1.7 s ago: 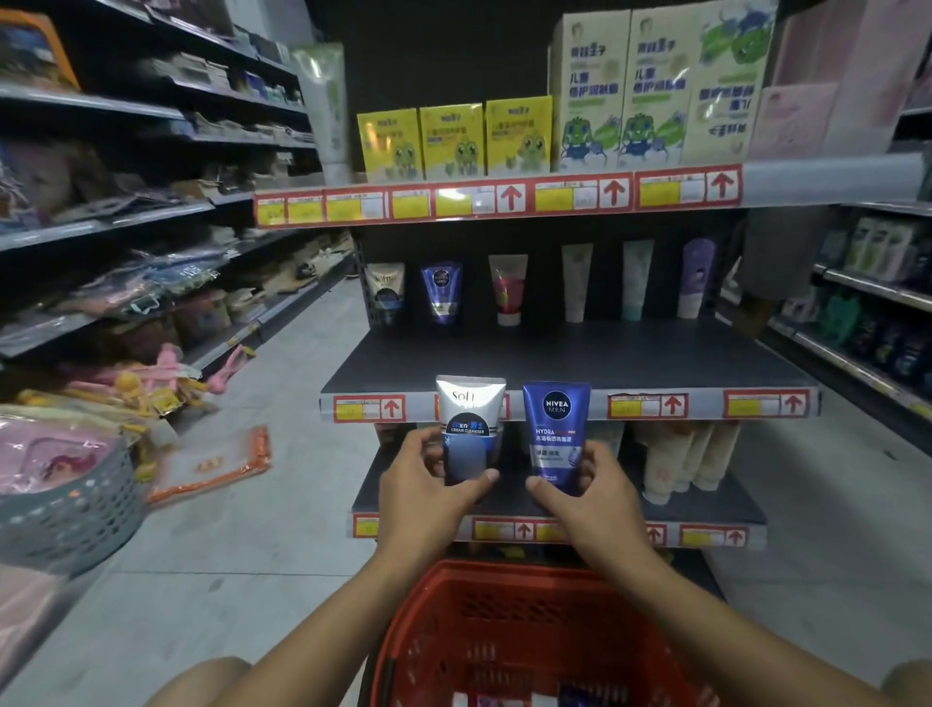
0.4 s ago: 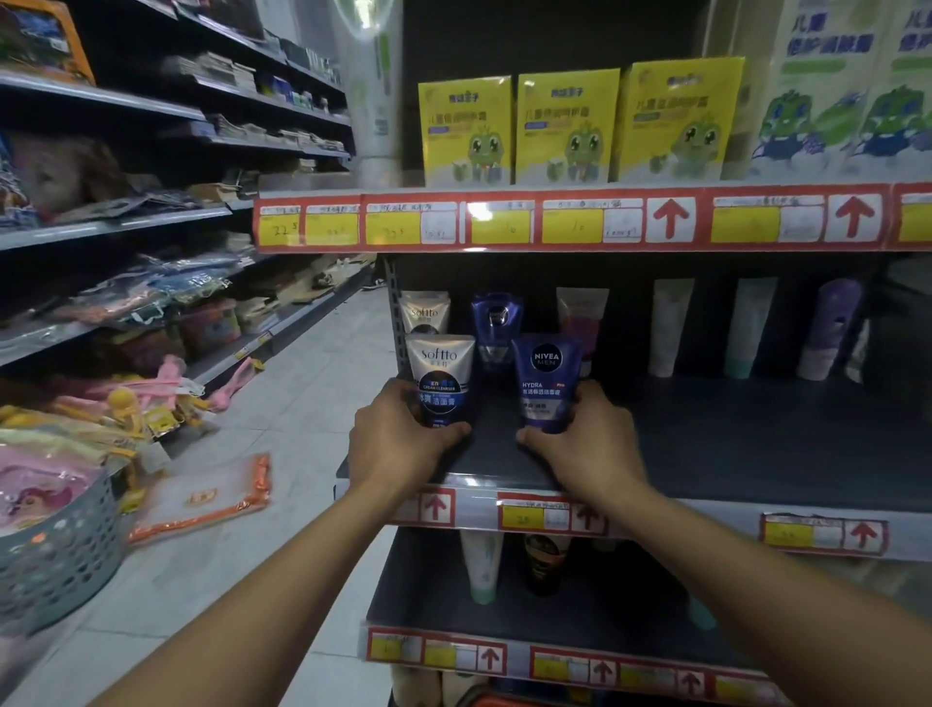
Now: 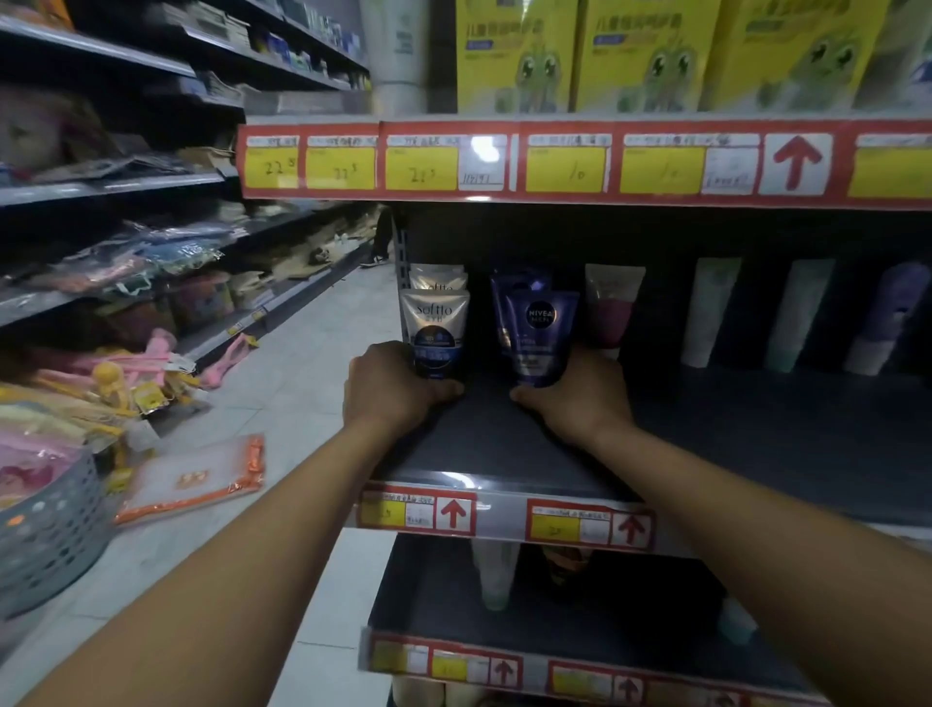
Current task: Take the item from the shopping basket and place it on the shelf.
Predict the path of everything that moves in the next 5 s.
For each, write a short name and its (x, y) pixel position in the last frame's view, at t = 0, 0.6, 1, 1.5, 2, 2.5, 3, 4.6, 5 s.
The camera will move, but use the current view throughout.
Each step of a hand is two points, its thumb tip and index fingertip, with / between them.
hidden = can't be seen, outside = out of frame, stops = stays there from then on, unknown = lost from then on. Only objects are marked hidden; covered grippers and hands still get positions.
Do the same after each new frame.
blue Nivea Men tube: (539, 335) (527, 329) (527, 326) (524, 327) stops
left hand: (464, 380)/(416, 359) (456, 368)/(419, 353) (453, 362)/(418, 344) (442, 374)/(399, 353) (459, 392)/(433, 363) (585, 459)/(541, 400) (699, 619)/(664, 567) outside outside
right hand: (511, 390)/(544, 353) (504, 384)/(524, 365) (503, 382)/(531, 359) (516, 388)/(540, 372) (631, 406)/(636, 373) (769, 525)/(772, 481) (830, 692)/(835, 651) outside outside

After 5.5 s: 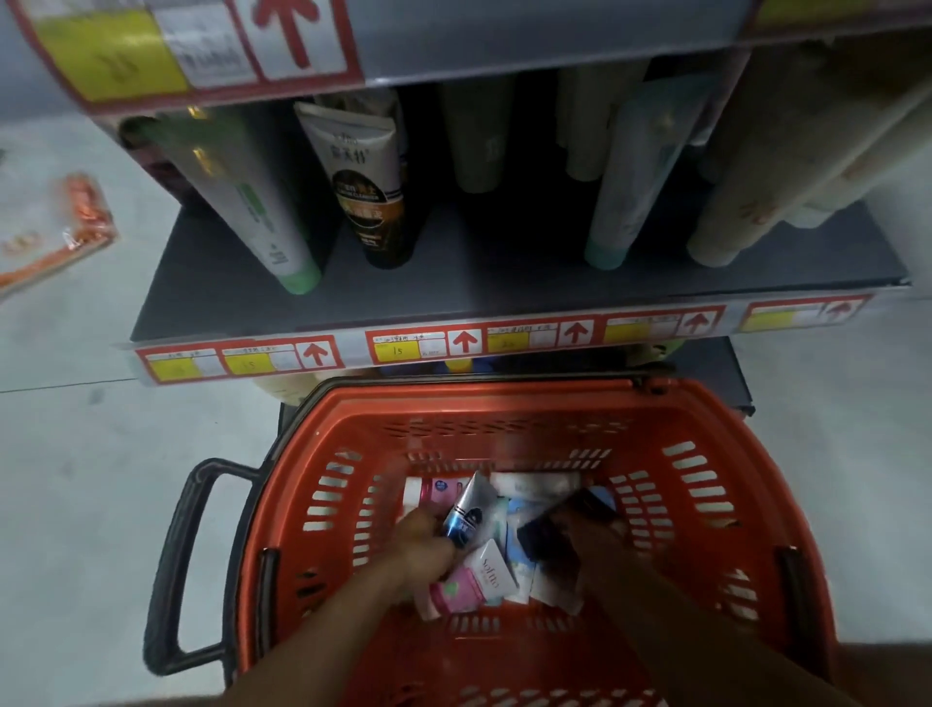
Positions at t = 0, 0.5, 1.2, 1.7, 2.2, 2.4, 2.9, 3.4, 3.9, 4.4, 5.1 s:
silver and blue Softto tube: (467, 513) (456, 531) outside hidden hidden hidden hidden hidden outside outside outside
blue Nivea Men tube: (565, 522) (547, 520) (613, 538) hidden hidden hidden hidden outside outside outside outside
left hand: (463, 553)/(462, 519) (457, 551)/(475, 527) (464, 638)/(423, 517) (143, 651)/outside unknown
right hand: (551, 517)/(557, 527) (540, 547)/(523, 527) (538, 624)/(563, 501) (398, 676)/(527, 374) unknown

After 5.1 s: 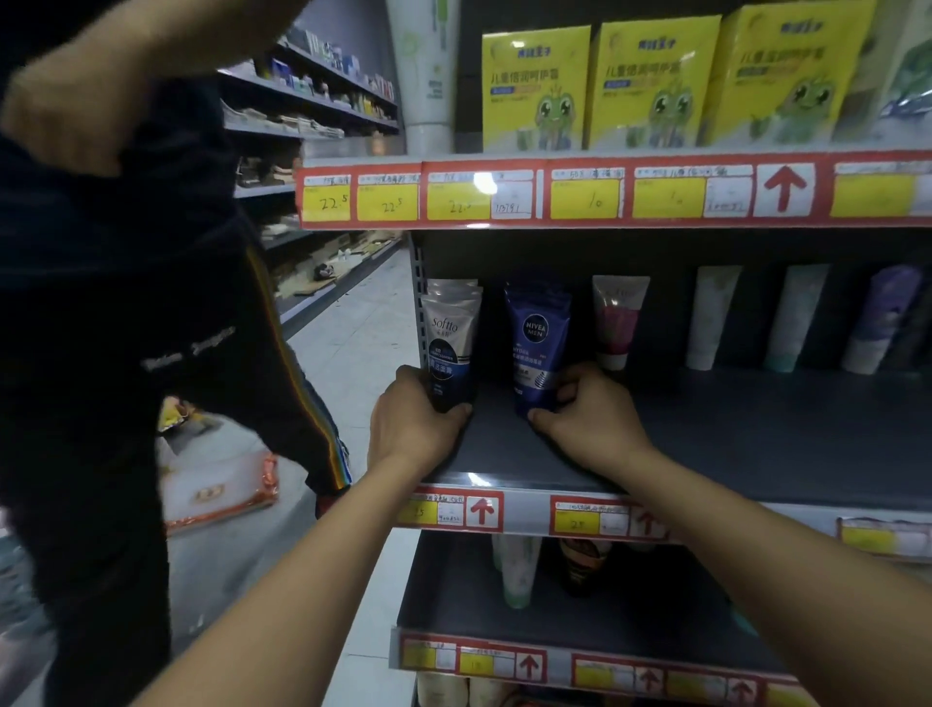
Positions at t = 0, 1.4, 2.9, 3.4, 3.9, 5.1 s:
left hand: (470, 401)/(427, 380) (749, 554)/(722, 495) outside outside outside outside
right hand: (528, 411)/(553, 379) (898, 591)/(892, 542) unknown

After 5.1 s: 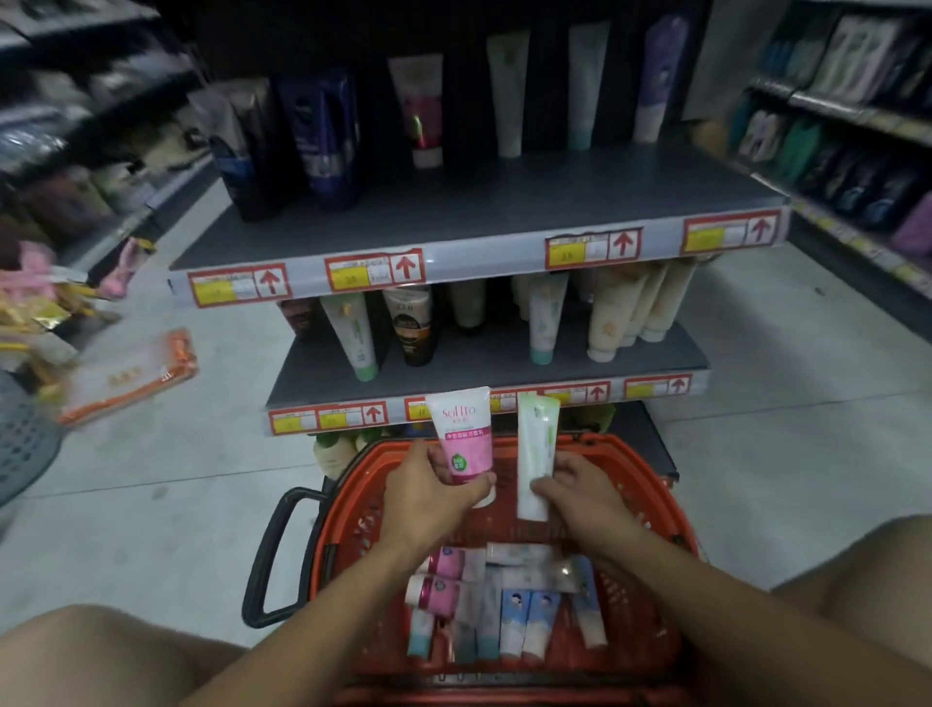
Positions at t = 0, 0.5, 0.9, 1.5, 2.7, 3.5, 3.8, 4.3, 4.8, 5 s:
pink and white Softto tube: (465, 440) (473, 344) (448, 211) (431, 160) (428, 125) stops
pale green and white tube: (536, 455) (569, 339) (584, 208) (547, 152) (519, 111) (519, 113) stops
left hand: (492, 478)/(450, 473) (508, 391)/(456, 381) (487, 257)/(429, 240) (461, 186)/(417, 166) (450, 154)/(426, 158) (447, 154)/(416, 153) (453, 145)/(410, 150) (469, 172)/(456, 139) (474, 297)/(464, 267) (470, 386)/(463, 360)
right hand: (533, 488)/(534, 465) (550, 399)/(569, 345) (565, 267)/(589, 210) (538, 190)/(555, 135) (499, 152)/(525, 146) (504, 155)/(534, 135) (501, 156)/(531, 144) (520, 167)/(537, 155) (516, 294)/(530, 284) (526, 370)/(539, 359)

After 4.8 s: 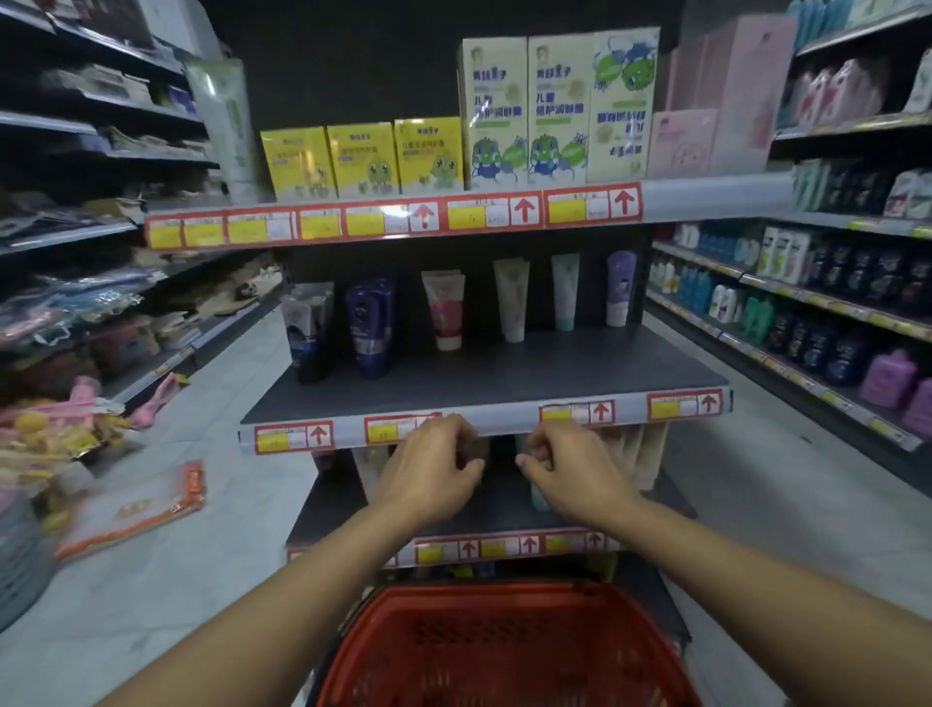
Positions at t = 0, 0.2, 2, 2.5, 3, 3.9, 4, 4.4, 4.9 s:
pink and white Softto tube: hidden outside outside outside (482, 635) (495, 444) (494, 412) (469, 332) (456, 326)
pale green and white tube: hidden outside hidden outside (561, 660) (575, 439) (568, 410) (550, 328) (534, 312)
left hand: (483, 456)/(475, 432) (479, 532)/(473, 507) outside outside (496, 680)/(484, 646) (513, 477)/(485, 445) (510, 445)/(483, 412) (487, 364)/(457, 337) (473, 355)/(447, 338)
right hand: (516, 455)/(527, 446) (526, 519)/(537, 509) unknown

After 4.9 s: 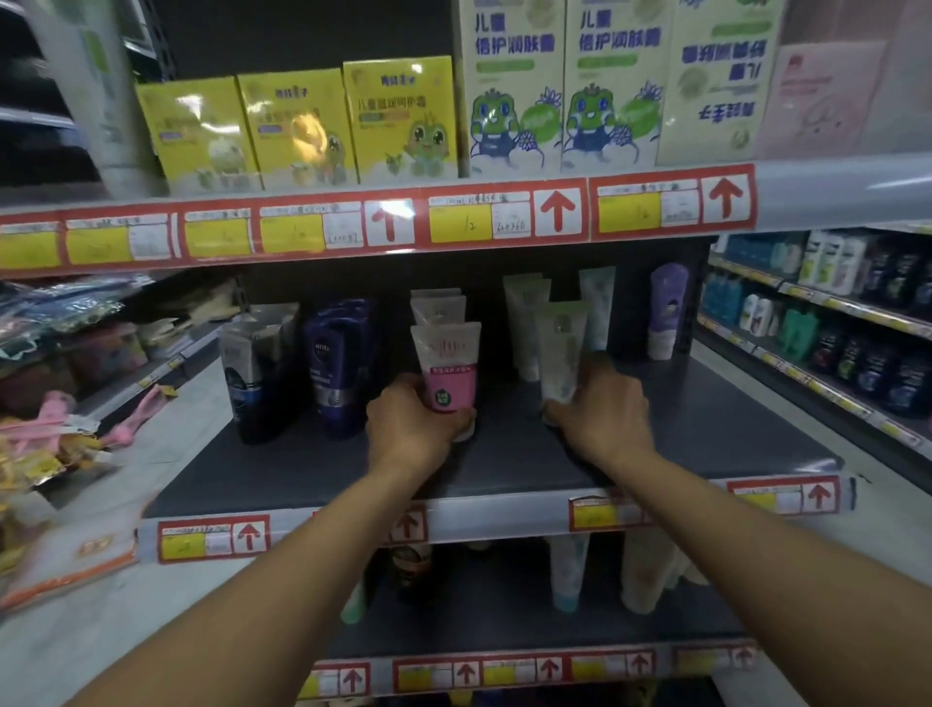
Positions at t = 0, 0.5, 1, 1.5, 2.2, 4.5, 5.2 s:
pink and white Softto tube: (449, 378) (445, 350) (445, 348) (444, 350) (441, 357) hidden hidden
pale green and white tube: (561, 359) (535, 335) (534, 336) (535, 336) (537, 340) hidden hidden
left hand: (473, 412)/(440, 386) (464, 388)/(439, 371) (463, 390)/(434, 377) (466, 389)/(423, 370) (458, 461)/(448, 414) outside outside
right hand: (546, 402)/(578, 381) (522, 380)/(555, 360) (532, 380)/(555, 374) (529, 385)/(554, 379) (574, 438)/(564, 416) outside outside

